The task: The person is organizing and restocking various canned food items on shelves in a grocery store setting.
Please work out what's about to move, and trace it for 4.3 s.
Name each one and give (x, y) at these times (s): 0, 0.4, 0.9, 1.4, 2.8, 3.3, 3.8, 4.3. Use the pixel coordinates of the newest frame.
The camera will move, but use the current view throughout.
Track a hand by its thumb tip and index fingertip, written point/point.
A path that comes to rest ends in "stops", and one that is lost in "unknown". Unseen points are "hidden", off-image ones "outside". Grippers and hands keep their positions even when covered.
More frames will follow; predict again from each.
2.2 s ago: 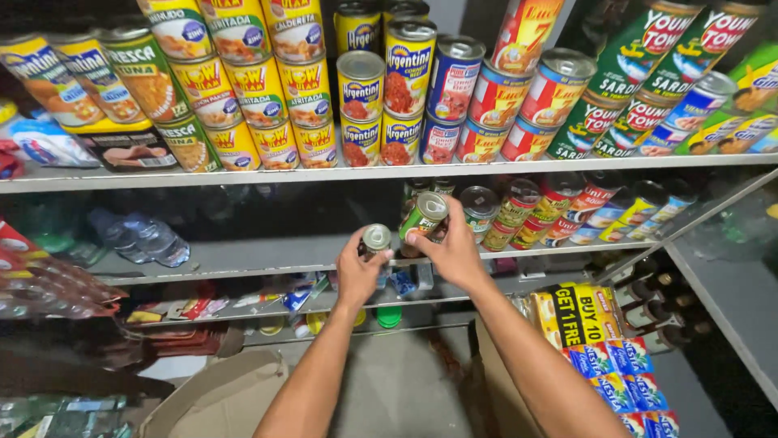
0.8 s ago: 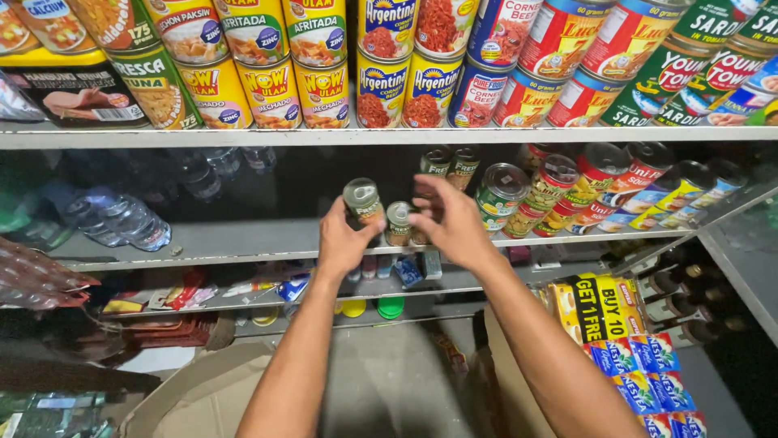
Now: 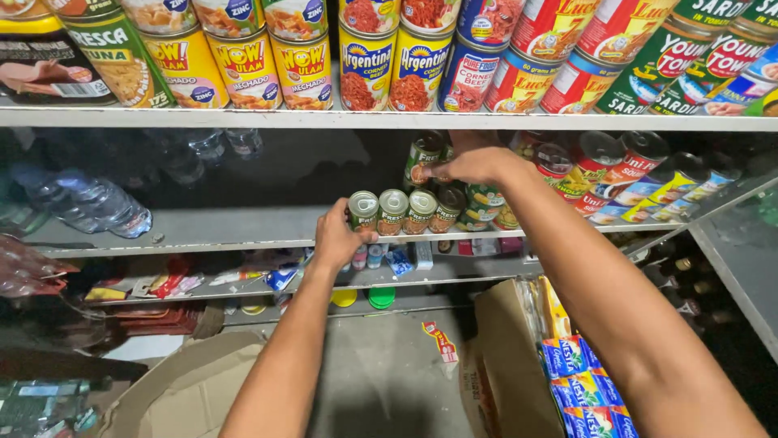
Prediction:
green Fresca tuna can: (423, 159) (420, 162) (397, 167) (362, 178) (367, 191) (371, 188) (380, 185) (374, 179)
green Fresca tuna can: (449, 165) (442, 171) (426, 190) (396, 191) (401, 188) (401, 188) (405, 188) (399, 189)
left hand: (374, 239)/(355, 210) (376, 216)/(333, 157) (415, 188)/(397, 162) (376, 197)/(363, 166) (376, 225)/(359, 195) (407, 209)/(351, 149) (401, 183)/(398, 166) (399, 177)/(396, 161)
right hand: (425, 176)/(441, 120) (430, 166)/(430, 121) (403, 183)/(401, 137) (378, 193)/(380, 134) (430, 187)/(419, 137) (422, 184)/(429, 149) (416, 185)/(417, 159) (421, 184)/(426, 153)

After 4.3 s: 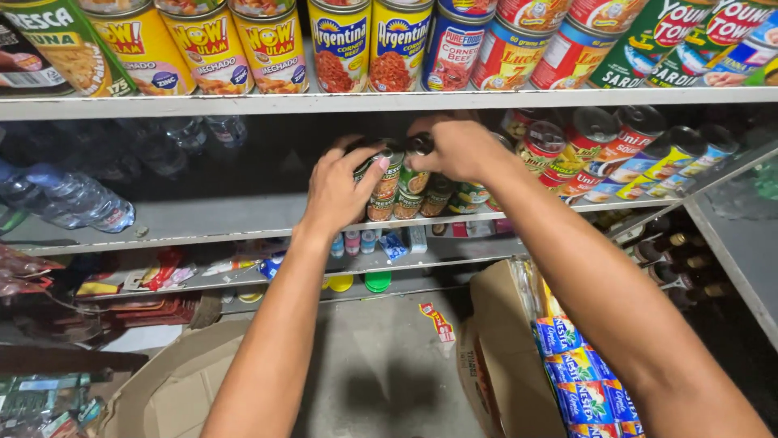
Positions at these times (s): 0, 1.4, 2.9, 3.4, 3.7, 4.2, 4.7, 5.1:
green Fresca tuna can: (359, 164) (340, 174) stops
left hand: (385, 162)/(382, 144) (434, 178)/(427, 148) (426, 178)/(415, 130) (356, 187)/(350, 144) (345, 211)/(311, 173) (351, 218)/(341, 186) (343, 244)/(347, 252) outside/(713, 244)
right hand: (410, 168)/(414, 134) (438, 174)/(412, 125) (433, 172)/(440, 140) (443, 180)/(435, 131) (440, 181)/(435, 136) (442, 183)/(433, 143) (546, 174)/(548, 158) (710, 265)/(685, 331)

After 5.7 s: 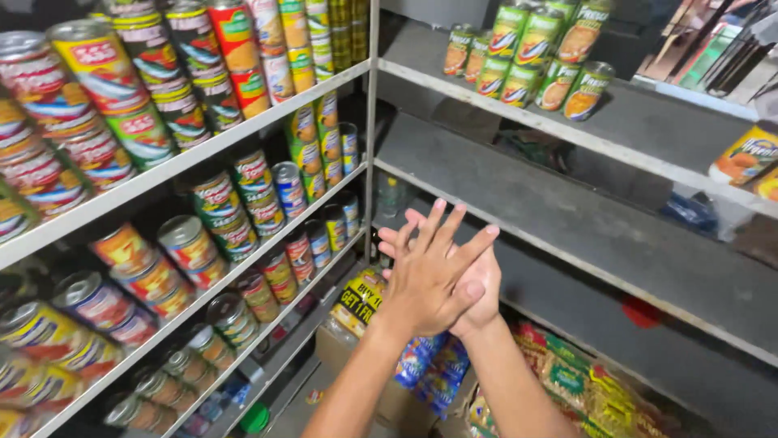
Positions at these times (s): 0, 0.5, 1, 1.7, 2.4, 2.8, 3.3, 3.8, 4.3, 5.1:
Fresca hot and spicy tuna can: (585, 29) (585, 29) (585, 29) (585, 29) (585, 29) (612, 31) (654, 33) (492, 181) (333, 312) outside
green and purple Fresca tuna can: (587, 91) (587, 91) (587, 91) (587, 91) (587, 91) (599, 89) (668, 74) (576, 153) (372, 250) outside
left hand: (485, 286)/(491, 229) (505, 134)/(498, 112) (499, 72)/(488, 44) (512, 62)/(497, 42) (573, 38)/(568, 16) (629, 30)/outside (670, 50)/outside (481, 146)/(501, 148) (291, 309)/(317, 259) outside
right hand: (494, 227)/(411, 210) (623, 133)/(598, 118) (596, 64)/(611, 47) (523, 69)/(555, 51) (621, 71)/(647, 55) (588, 100)/(610, 90) (654, 73)/(669, 68) (604, 145)/(564, 144) (386, 233)/(354, 259) outside

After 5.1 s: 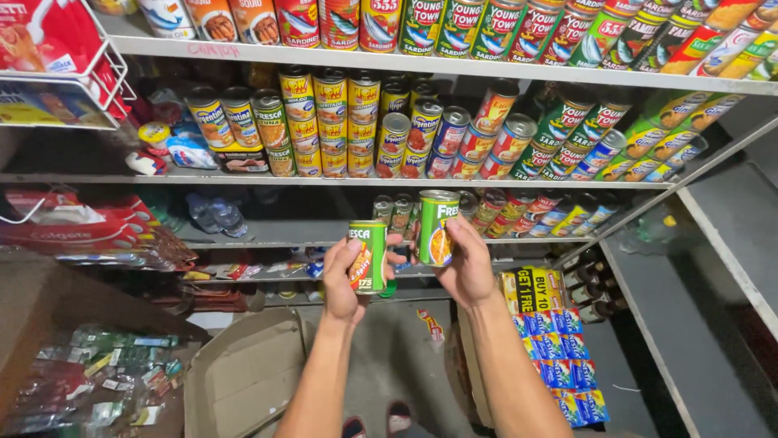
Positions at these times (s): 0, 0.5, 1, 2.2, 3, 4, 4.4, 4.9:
Fresca hot and spicy tuna can: (367, 257) (365, 236) (336, 218) (323, 221) (335, 226) (340, 227) (341, 222) (356, 212)
green and purple Fresca tuna can: (438, 227) (435, 211) (390, 217) (344, 229) (350, 232) (354, 232) (356, 222) (368, 204)
left hand: (354, 239)/(381, 229) (363, 223)/(369, 214) (341, 219)/(331, 200) (329, 227)/(315, 212) (338, 238)/(331, 219) (342, 238)/(337, 216) (346, 232)/(338, 217) (361, 223)/(355, 205)
right hand: (455, 221)/(431, 213) (445, 197)/(430, 189) (386, 220)/(394, 191) (345, 231)/(341, 208) (349, 218)/(351, 219) (357, 237)/(351, 215) (357, 226)/(363, 215) (365, 211)/(373, 200)

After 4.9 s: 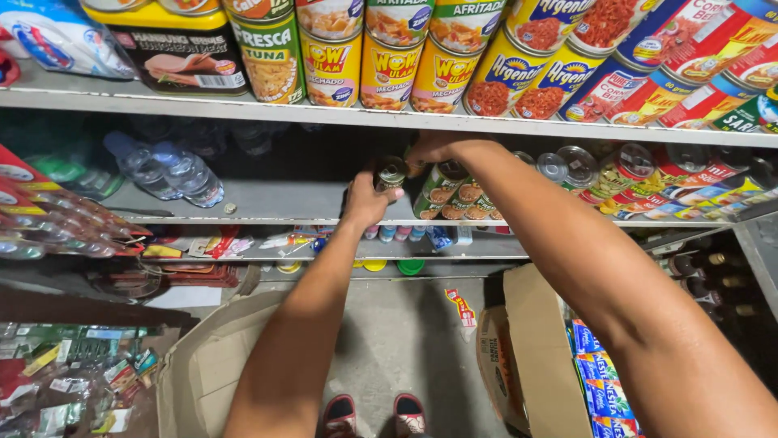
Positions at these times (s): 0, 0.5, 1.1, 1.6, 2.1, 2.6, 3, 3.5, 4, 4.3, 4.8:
Fresca hot and spicy tuna can: (390, 174) (359, 193) (374, 164) (522, 169) (545, 172) (538, 178) (538, 180) (518, 183) (510, 190) (509, 191) (539, 185)
green and purple Fresca tuna can: (416, 163) (435, 182) (466, 212) (598, 199) (607, 166) (605, 166) (585, 162) (578, 154) (558, 158) stops
left hand: (401, 193)/(390, 163) (372, 211)/(362, 179) (394, 177)/(373, 140) (548, 187)/(528, 155) (575, 186)/(546, 158) (566, 197)/(538, 160) (568, 198)/(540, 161) (547, 199)/(518, 164) (538, 207)/(511, 173) (536, 206)/(511, 174) (563, 187)/(538, 163)
right hand: (412, 175)/(422, 155) (394, 216)/(395, 188) (482, 209)/(492, 176) (596, 204)/(611, 170) (595, 171)/(617, 127) (604, 172)/(625, 137) (589, 160)/(602, 123) (567, 158)/(584, 117) (549, 177)/(576, 149) (550, 178)/(578, 151) (561, 214)/(554, 195)

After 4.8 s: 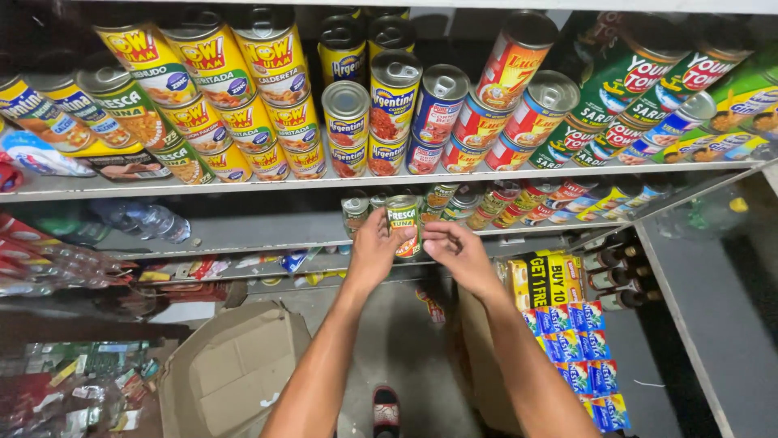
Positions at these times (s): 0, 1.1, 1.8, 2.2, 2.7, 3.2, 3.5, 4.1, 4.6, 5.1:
Fresca hot and spicy tuna can: (404, 226) (407, 202) (410, 200) (410, 201) (409, 201) (412, 196) (412, 196) (412, 196) hidden hidden
left hand: (414, 229)/(403, 209) (419, 203)/(406, 182) (420, 197)/(405, 173) (420, 195)/(408, 174) (420, 199)/(405, 175) (403, 230)/(405, 233) (394, 266)/(403, 285) outside outside unknown
right hand: (428, 245)/(427, 229) (414, 227)/(426, 209) (420, 240)/(427, 221) (432, 246)/(437, 230) (438, 243)/(442, 228) (463, 232)/(465, 218) (536, 263)/(521, 264) outside outside outside

